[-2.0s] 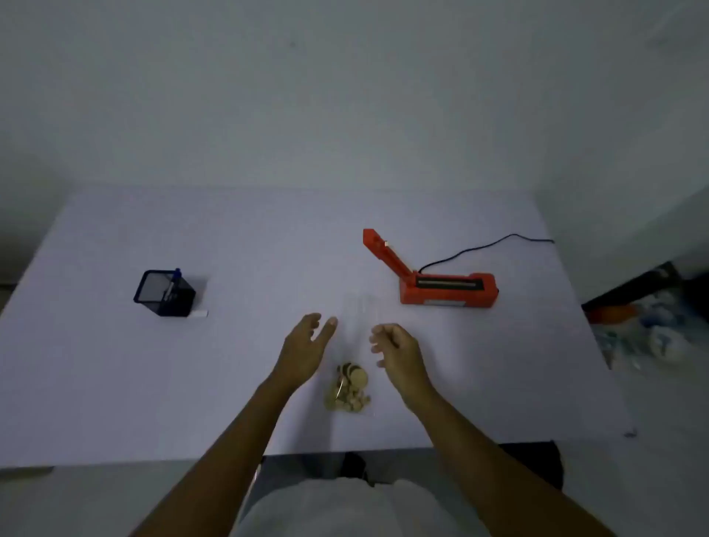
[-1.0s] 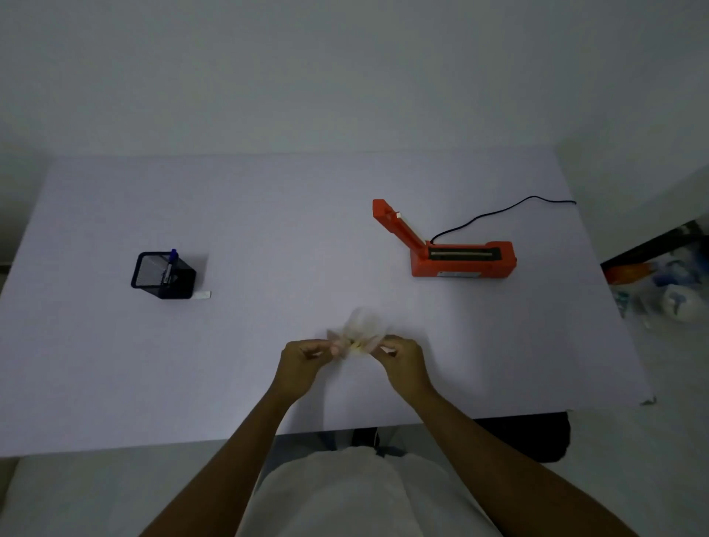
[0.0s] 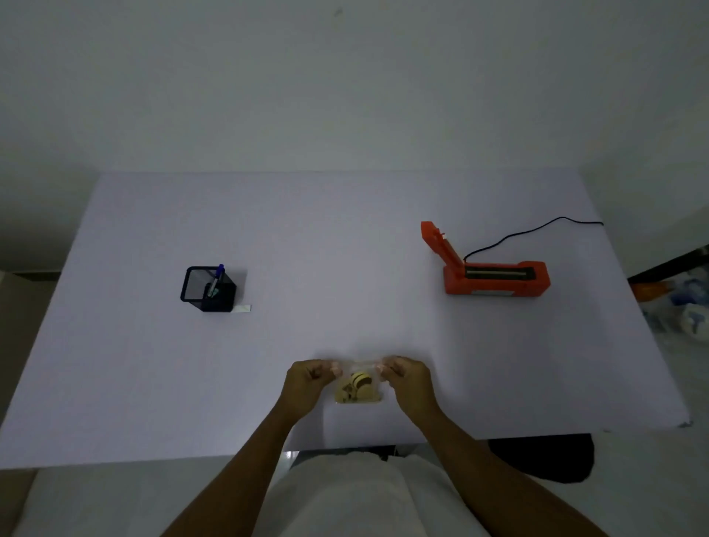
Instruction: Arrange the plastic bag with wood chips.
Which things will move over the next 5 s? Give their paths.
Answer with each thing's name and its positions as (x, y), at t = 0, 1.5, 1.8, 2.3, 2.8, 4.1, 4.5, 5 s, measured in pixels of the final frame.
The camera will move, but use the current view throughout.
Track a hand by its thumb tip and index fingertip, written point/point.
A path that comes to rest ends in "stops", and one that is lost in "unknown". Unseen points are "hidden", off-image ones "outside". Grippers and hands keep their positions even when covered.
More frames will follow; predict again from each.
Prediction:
clear plastic bag of wood chips: (359, 379) (354, 350) (356, 348) (355, 344) (355, 347) (356, 349) (356, 337) (355, 339)
left hand: (340, 371)/(336, 380) (342, 355)/(329, 363) (342, 355)/(327, 362) (342, 356)/(324, 356) (339, 359)/(329, 354) (363, 370)/(351, 362) (368, 376)/(349, 362) (367, 377)/(348, 363)
right hand: (382, 370)/(381, 377) (363, 362)/(383, 364) (357, 361)/(381, 365) (371, 362)/(388, 360) (378, 369)/(360, 364) (350, 324)/(333, 338) (360, 289)/(342, 304) (369, 263)/(351, 280)

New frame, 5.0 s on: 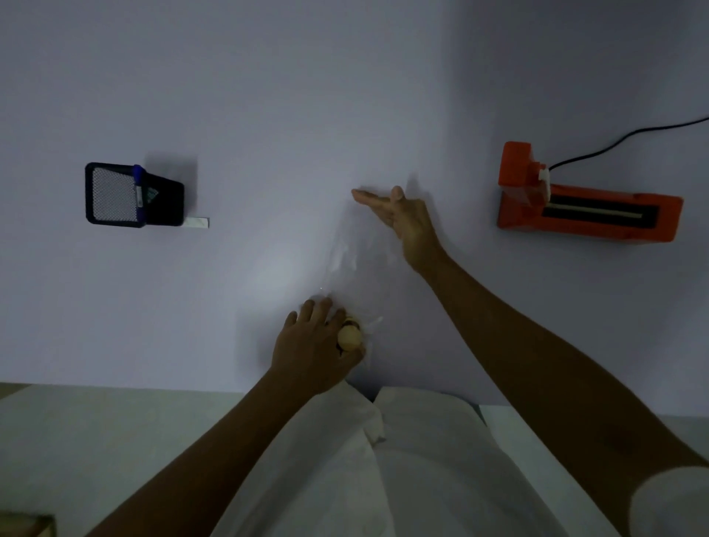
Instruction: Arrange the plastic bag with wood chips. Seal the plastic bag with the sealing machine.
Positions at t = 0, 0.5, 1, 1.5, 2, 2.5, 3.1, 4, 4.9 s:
clear plastic bag of wood chips: (353, 286) (359, 272) (354, 285) (350, 289) (354, 278) (355, 278) (361, 289) (357, 298) (558, 328)
left hand: (363, 347)/(341, 314) (360, 345)/(341, 312) (357, 351)/(338, 315) (361, 343)/(343, 310) (360, 348)/(340, 315) (359, 344)/(337, 315) (354, 251)/(352, 246) (366, 249)/(368, 249) (555, 292)/(558, 292)
right hand: (386, 189)/(356, 200) (341, 288)/(325, 293) (372, 233)/(342, 250) (331, 261)/(313, 265) (336, 231)/(317, 235) (350, 201)/(329, 209) (388, 164)/(343, 194) (389, 248)/(405, 240) (597, 312)/(579, 318)

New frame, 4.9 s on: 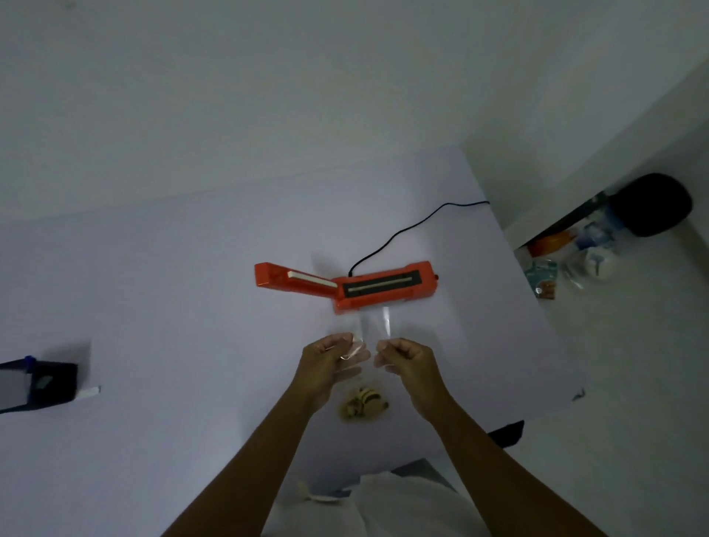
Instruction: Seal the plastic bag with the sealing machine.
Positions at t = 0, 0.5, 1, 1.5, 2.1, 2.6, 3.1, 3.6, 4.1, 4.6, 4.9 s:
clear plastic bag of wood chips: (367, 365) (398, 342) (396, 336) (395, 336) (393, 337) (392, 345) (389, 349) (395, 338) stops
left hand: (351, 341)/(359, 341) (380, 312)/(385, 316) (373, 312)/(382, 316) (372, 312)/(380, 316) (373, 312)/(381, 317) (374, 320)/(381, 321) (371, 323)/(370, 320) (373, 314)/(383, 318) stops
right hand: (382, 344)/(377, 353) (413, 314)/(409, 325) (406, 303)/(404, 312) (417, 282)/(418, 295) (393, 258)/(395, 255) (293, 298)/(276, 243) (296, 294)/(270, 261) (365, 256)/(353, 235) (401, 254)/(389, 232) (415, 254)/(405, 235) (416, 255)/(407, 234)

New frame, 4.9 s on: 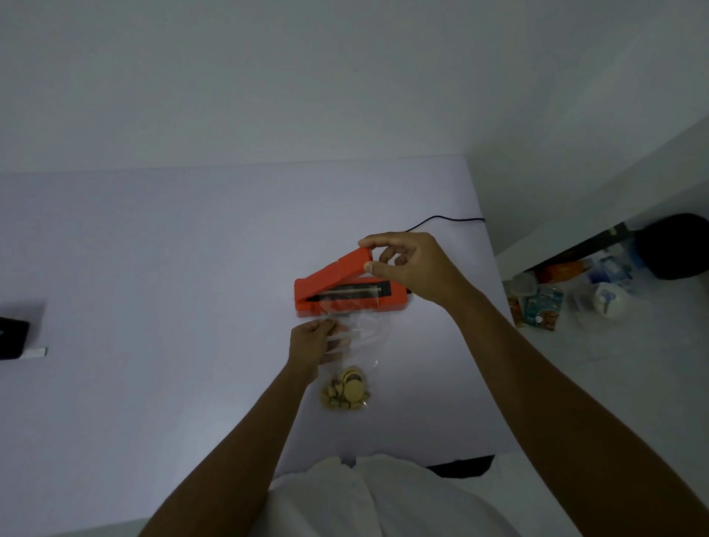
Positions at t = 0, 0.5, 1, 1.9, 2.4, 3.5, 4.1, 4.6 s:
right hand: (367, 266)/(362, 243) (371, 267)/(366, 242) (374, 267)/(371, 242) (395, 275)/(394, 260) (397, 277)/(395, 264) (398, 287)/(397, 275) stops

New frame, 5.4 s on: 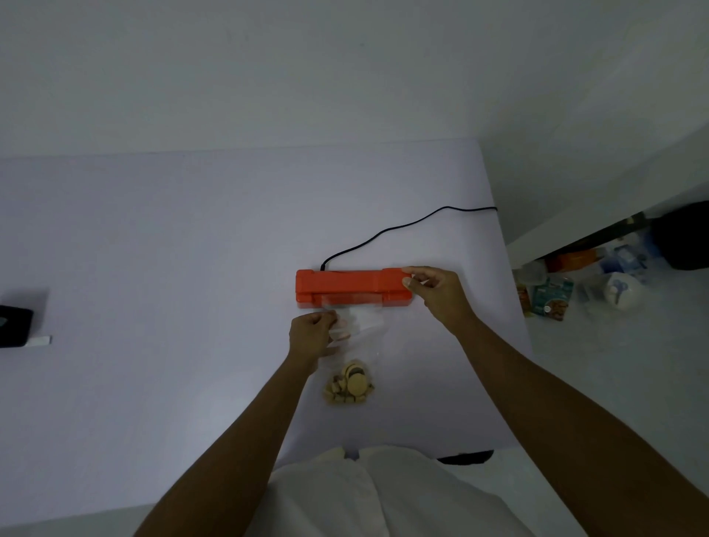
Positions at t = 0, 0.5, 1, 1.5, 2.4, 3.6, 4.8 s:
orange heat sealing machine: (353, 286) (354, 286) (353, 287) (352, 286) (340, 293) (352, 286) (352, 286)
left hand: (333, 314)/(339, 319) (333, 315)/(339, 321) (331, 316)/(337, 322) (332, 314)/(337, 322) (332, 318)/(337, 323) (311, 299)/(302, 306) (320, 297)/(310, 278)
right hand: (406, 281)/(404, 270) (406, 280)/(404, 270) (406, 282)/(405, 269) (398, 261)/(390, 253) (298, 252)/(277, 237) (372, 309)/(370, 320) (370, 295)/(366, 304)

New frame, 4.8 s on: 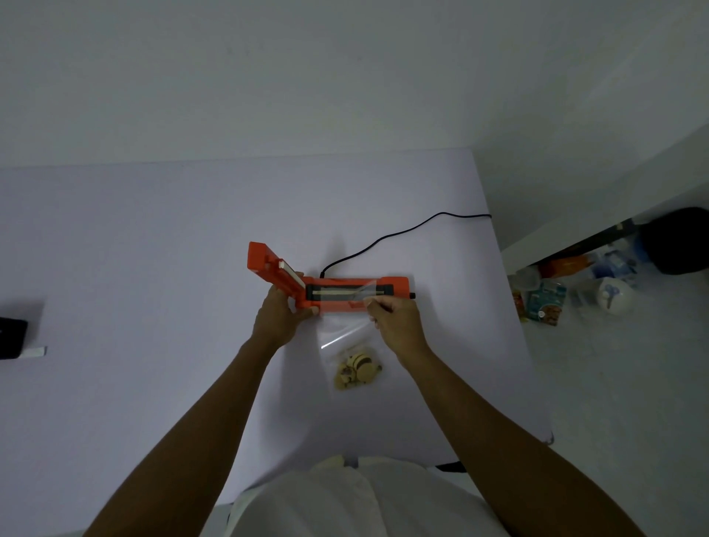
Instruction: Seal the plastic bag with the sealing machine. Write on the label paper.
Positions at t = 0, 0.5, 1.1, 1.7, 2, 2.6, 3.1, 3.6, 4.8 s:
clear plastic bag of wood chips: (350, 341) (347, 335) (334, 341) (163, 375) (114, 372) (162, 335) (175, 333) stops
left hand: (320, 305)/(309, 286) (320, 303)/(310, 286) (273, 356)/(291, 328) (145, 383)/(153, 390) (105, 376)/(112, 383) (143, 320)/(145, 323) (159, 320)/(150, 315) (123, 325)/(116, 313) outside
right hand: (369, 302)/(366, 311) (363, 298)/(358, 297) (354, 331)/(345, 329) (191, 359)/(179, 359) (153, 349)/(148, 348) (193, 308)/(195, 307) (205, 313)/(209, 319) (182, 305)/(196, 297) outside

